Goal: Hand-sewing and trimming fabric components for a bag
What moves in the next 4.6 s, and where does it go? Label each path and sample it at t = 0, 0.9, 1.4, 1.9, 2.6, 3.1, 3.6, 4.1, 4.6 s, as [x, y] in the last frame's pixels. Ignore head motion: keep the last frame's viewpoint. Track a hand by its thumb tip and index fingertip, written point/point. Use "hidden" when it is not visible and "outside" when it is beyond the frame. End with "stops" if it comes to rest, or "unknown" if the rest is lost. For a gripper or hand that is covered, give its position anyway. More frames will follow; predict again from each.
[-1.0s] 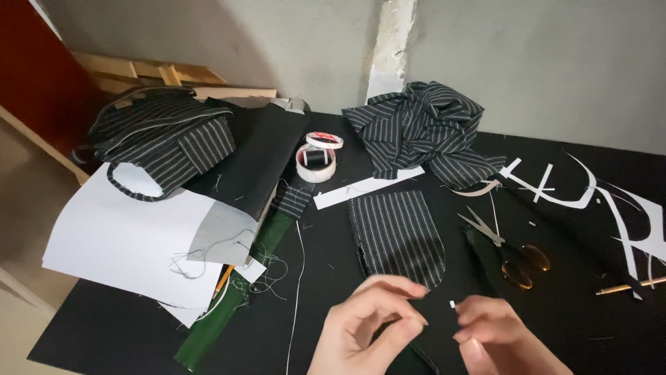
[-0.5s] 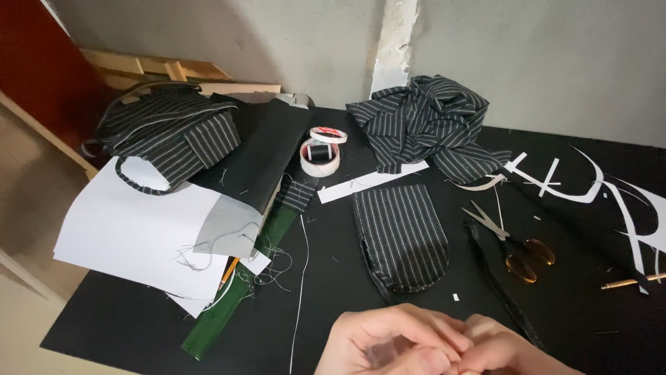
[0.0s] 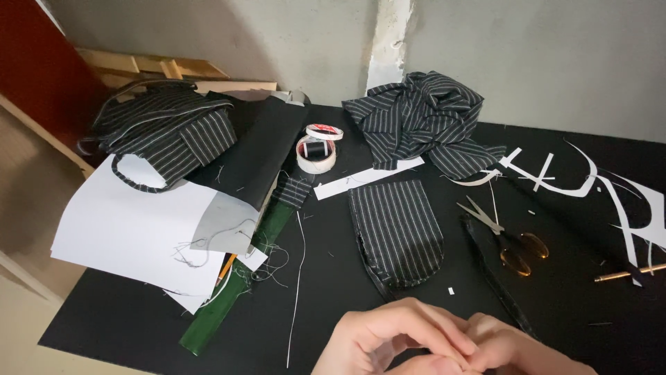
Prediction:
black sewing thread with needle: hidden [468, 356] [475, 346] [481, 336] [457, 327] [437, 319] [425, 315] [433, 323] [442, 313]
right hand: outside/[471, 373] [521, 370]/[476, 351] [492, 369]/outside [492, 327]/[487, 339] [466, 313]/[460, 337] [456, 324]/[433, 292] [458, 300]/[443, 287] [436, 322]/[453, 333] [458, 306]/[451, 305]

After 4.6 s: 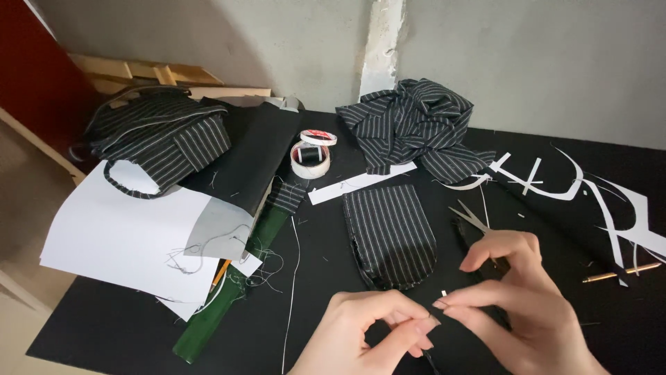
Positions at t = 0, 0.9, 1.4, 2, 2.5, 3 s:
left hand: [428, 322]/[432, 330] [438, 341]/[433, 351] [431, 330]/[430, 340] [423, 318]/[426, 326] [412, 313]/[409, 327] [403, 307]/[400, 323]
right hand: [452, 308]/[445, 308] [463, 372]/[437, 312] [433, 305]/[426, 306] [428, 325]/[459, 329] [440, 326]/[479, 343] [451, 320]/[475, 322]

